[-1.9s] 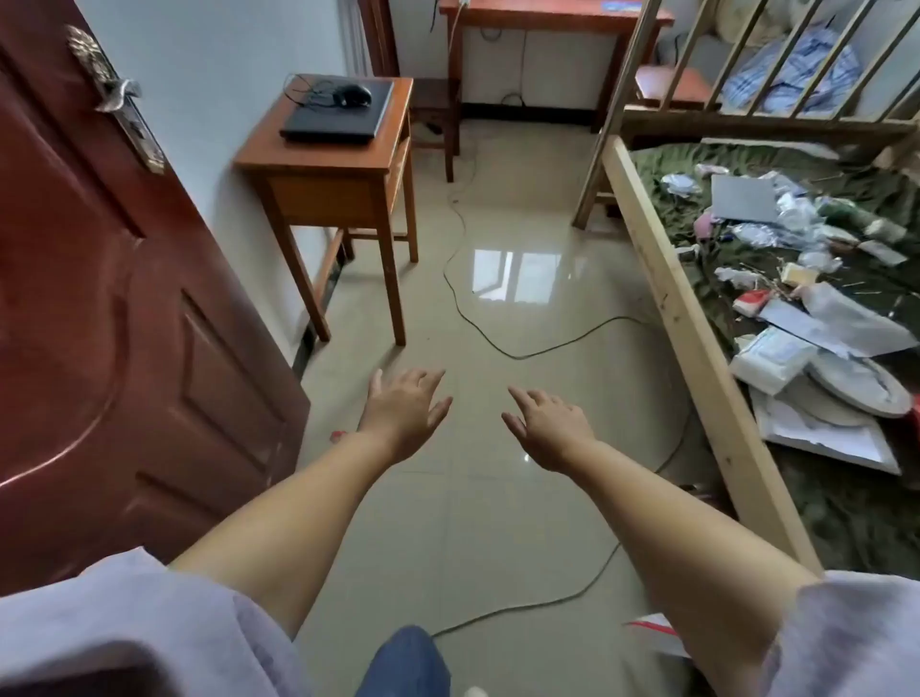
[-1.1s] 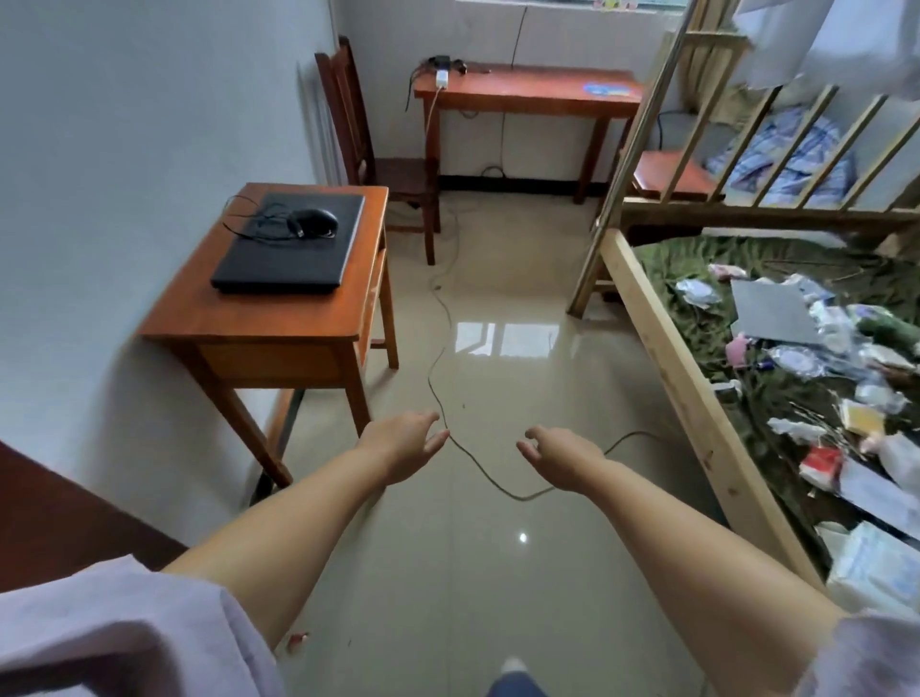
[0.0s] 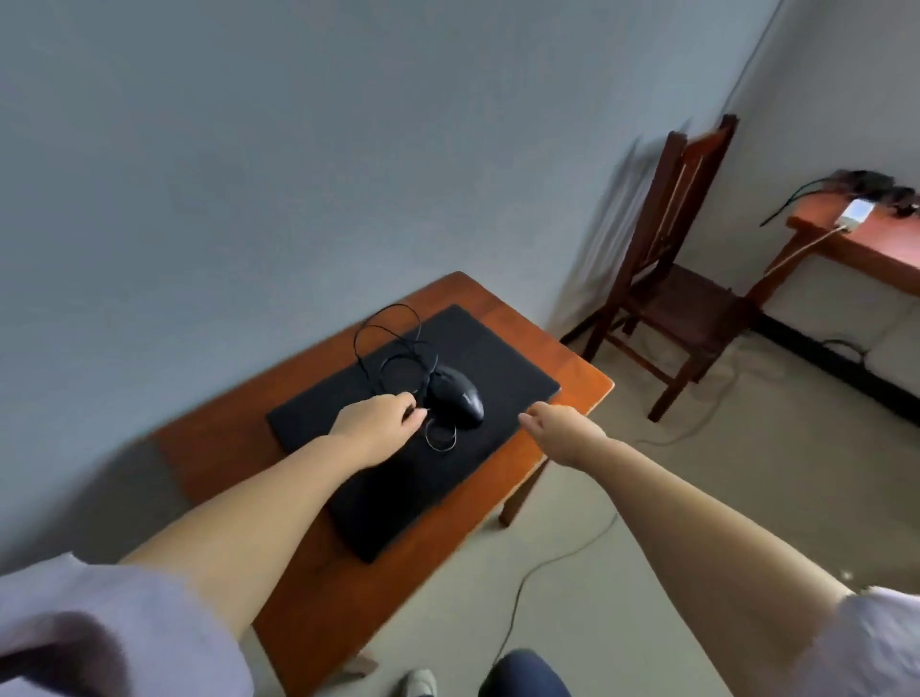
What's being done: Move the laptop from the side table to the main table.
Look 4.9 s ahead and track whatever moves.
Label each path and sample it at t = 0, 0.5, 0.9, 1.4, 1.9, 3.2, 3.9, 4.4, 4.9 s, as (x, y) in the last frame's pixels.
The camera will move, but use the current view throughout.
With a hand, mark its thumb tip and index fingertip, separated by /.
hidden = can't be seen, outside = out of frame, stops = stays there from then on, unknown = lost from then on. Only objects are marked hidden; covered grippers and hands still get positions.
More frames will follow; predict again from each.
black laptop: (414, 424) (414, 424) (426, 413) (444, 399) (600, 366) outside outside outside outside
left hand: (421, 406)/(410, 412) (341, 449)/(311, 438) (313, 452)/(284, 488) (320, 412)/(319, 454) (503, 315)/(476, 343) outside/(889, 286) outside outside outside
right hand: (523, 412)/(531, 429) (489, 343)/(487, 335) (484, 334)/(499, 339) (499, 317)/(515, 348) (699, 331)/(698, 364) outside outside outside outside

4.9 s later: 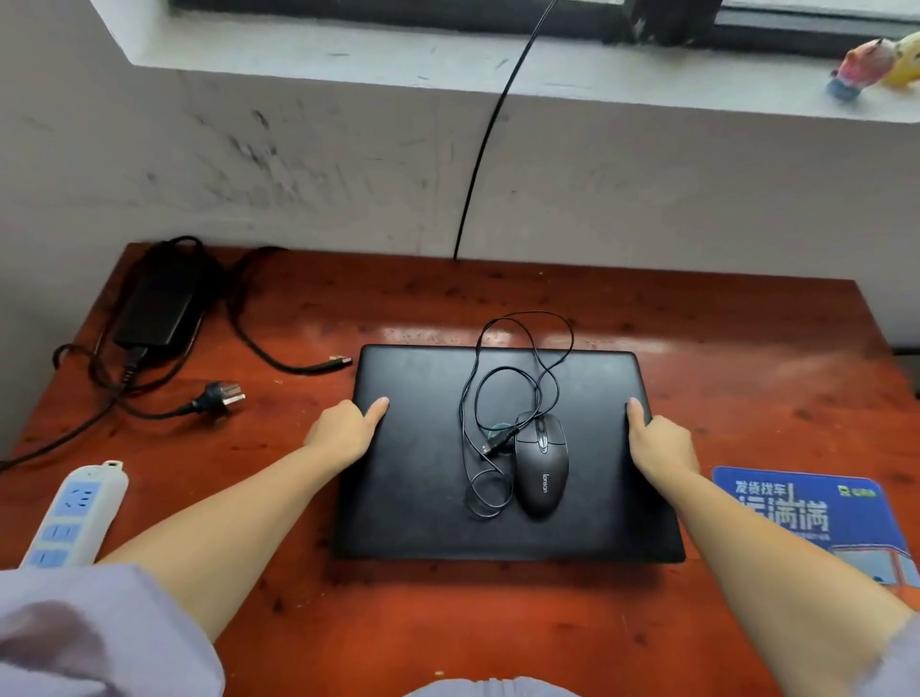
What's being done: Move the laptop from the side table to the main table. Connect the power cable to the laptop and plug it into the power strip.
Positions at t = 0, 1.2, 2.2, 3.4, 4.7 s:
black laptop: (505, 453) (502, 465) (477, 461) (476, 450) (500, 459)
black charger cable with barrel connector: (322, 366) (321, 366) (315, 352) (314, 316) (310, 350)
left hand: (380, 397)/(348, 419) (316, 385)/(319, 371) (337, 359)/(345, 352) (368, 326)/(371, 325) (369, 365)/(367, 358)
right hand: (634, 400)/(647, 437) (445, 342)/(453, 342) (366, 329)/(386, 360) (386, 281)/(412, 318) (392, 353)/(389, 344)

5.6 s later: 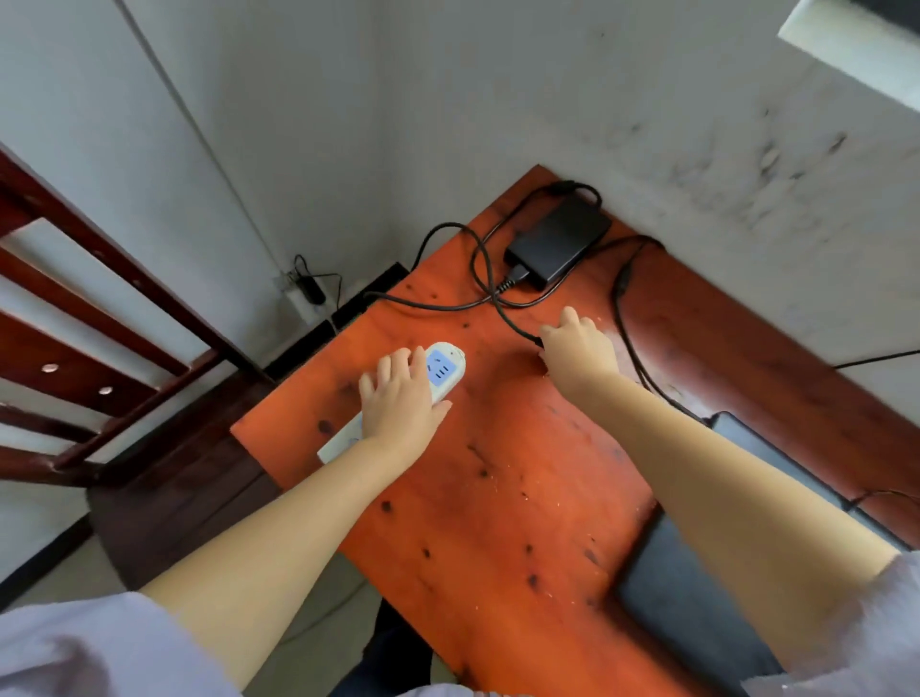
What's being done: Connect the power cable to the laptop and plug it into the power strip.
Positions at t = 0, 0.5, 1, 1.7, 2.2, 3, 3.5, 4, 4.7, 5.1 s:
black power cord with three-pin plug: (543, 343) (440, 354) (439, 356) (440, 353) (437, 355) (432, 359) (431, 359) (438, 362) (431, 359) (430, 357)
right hand: (555, 346)/(551, 338) (451, 340)/(442, 336) (450, 342)/(436, 334) (452, 341)/(436, 333) (451, 350)/(435, 337) (444, 354)/(431, 342) (428, 350)/(431, 339) (442, 355)/(447, 346) (427, 349)/(430, 340) (426, 348)/(429, 339)

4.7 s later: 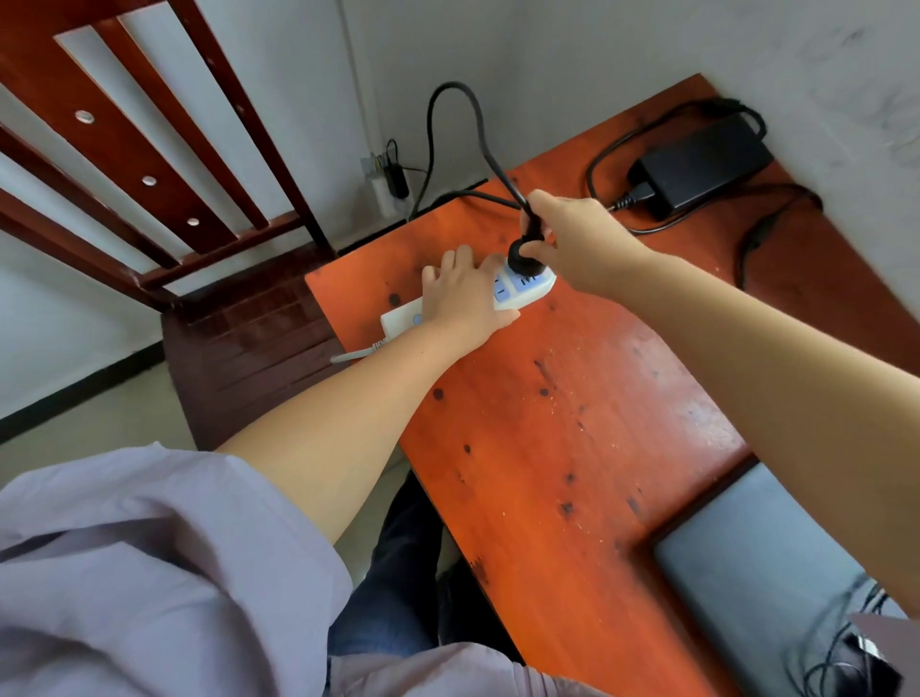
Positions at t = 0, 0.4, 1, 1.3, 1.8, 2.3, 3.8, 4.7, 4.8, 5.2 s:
right hand: (526, 243)/(532, 234) (525, 242)/(531, 233) (535, 248)/(541, 240) (521, 241)/(533, 233) (530, 230)/(535, 232) (543, 235)/(535, 235) (525, 238)/(532, 235) (526, 242)/(533, 238) (521, 245)/(531, 243) (519, 235)/(531, 236)

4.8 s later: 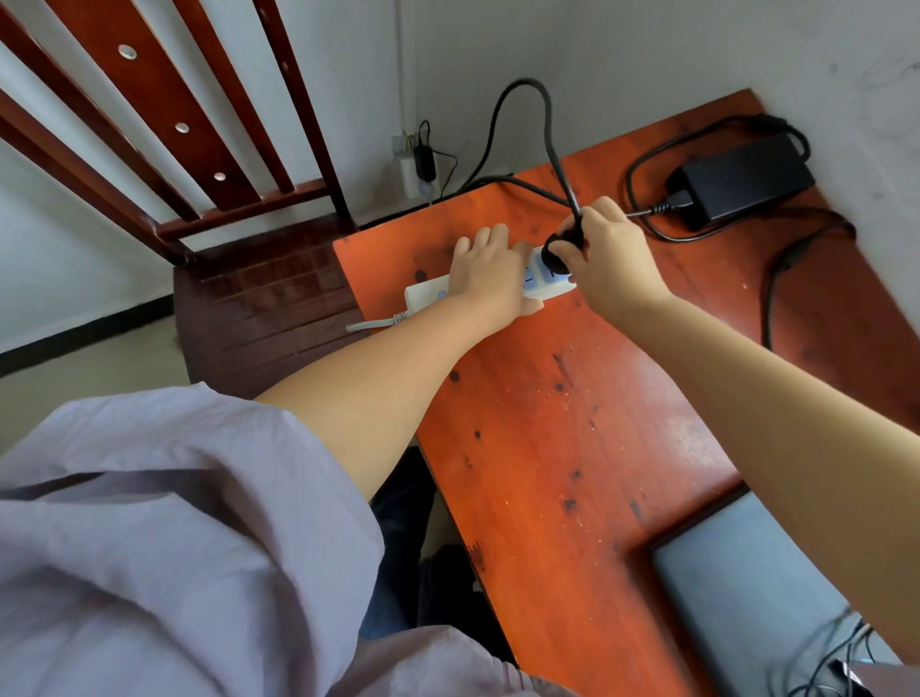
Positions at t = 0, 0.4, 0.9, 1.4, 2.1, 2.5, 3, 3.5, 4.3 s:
white and blue power strip: (490, 286) (491, 284) (490, 286) (488, 288) (492, 284) (494, 288) (491, 288) (502, 294) (511, 288)
black power cord with three-pin plug: (561, 253) (560, 248) (565, 253) (560, 256) (571, 251) (573, 264) (573, 226) (631, 234) (643, 246)
left hand: (539, 294)/(520, 248) (540, 294)/(521, 247) (539, 296)/(521, 254) (539, 296)/(522, 253) (541, 299)/(522, 258) (542, 296)/(524, 244) (538, 300)/(528, 245) (562, 317)/(550, 281) (581, 306)/(564, 267)
right hand: (557, 237)/(566, 236) (556, 227)/(568, 229) (563, 238)/(571, 239) (557, 236)/(568, 242) (558, 228)/(571, 235) (555, 229)/(577, 232) (590, 189)/(589, 202) (632, 204)/(625, 233) (634, 209)/(635, 224)

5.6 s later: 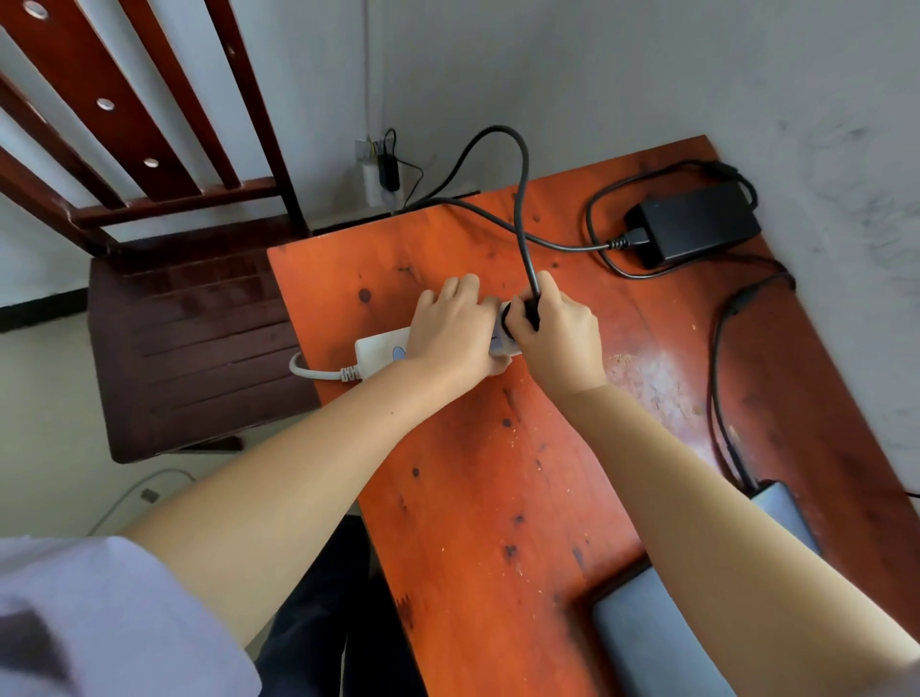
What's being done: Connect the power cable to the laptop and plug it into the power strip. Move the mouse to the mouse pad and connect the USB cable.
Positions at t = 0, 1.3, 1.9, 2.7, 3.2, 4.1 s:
black laptop: (697, 611) (697, 611) (697, 611) (697, 611) (697, 611) (666, 608)
white and blue power strip: (443, 345) (516, 421) hidden hidden hidden hidden
black power cord with three-pin plug: (520, 316) (578, 392) hidden hidden hidden hidden
left hand: (510, 346)/(491, 313) outside outside outside outside outside
right hand: (521, 298)/(535, 306) outside outside outside outside outside

